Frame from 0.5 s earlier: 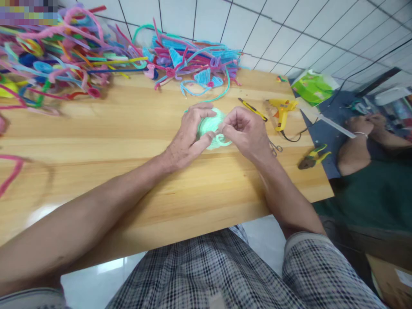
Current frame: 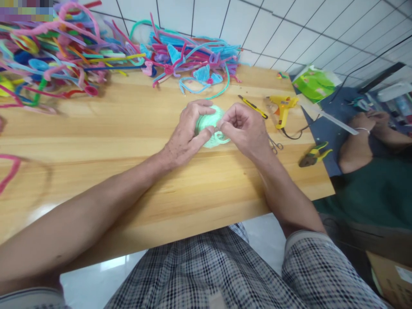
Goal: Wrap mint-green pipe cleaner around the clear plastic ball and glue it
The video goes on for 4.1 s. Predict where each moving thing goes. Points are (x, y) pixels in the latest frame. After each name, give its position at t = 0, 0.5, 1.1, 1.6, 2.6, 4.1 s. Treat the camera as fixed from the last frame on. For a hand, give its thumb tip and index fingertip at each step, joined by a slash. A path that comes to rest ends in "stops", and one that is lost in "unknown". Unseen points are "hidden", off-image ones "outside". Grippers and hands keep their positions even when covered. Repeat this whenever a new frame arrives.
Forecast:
right hand: (211, 123)/(223, 127) (209, 124)/(222, 125) (208, 122)/(221, 125) (210, 114)/(219, 122) (213, 150)/(226, 116) (212, 143)/(222, 112)

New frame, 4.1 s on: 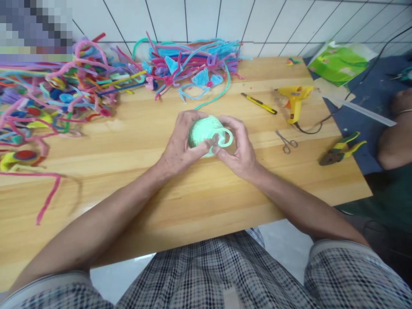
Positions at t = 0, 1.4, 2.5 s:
right hand: (211, 150)/(218, 118) (219, 150)/(214, 136) (218, 150)/(213, 135)

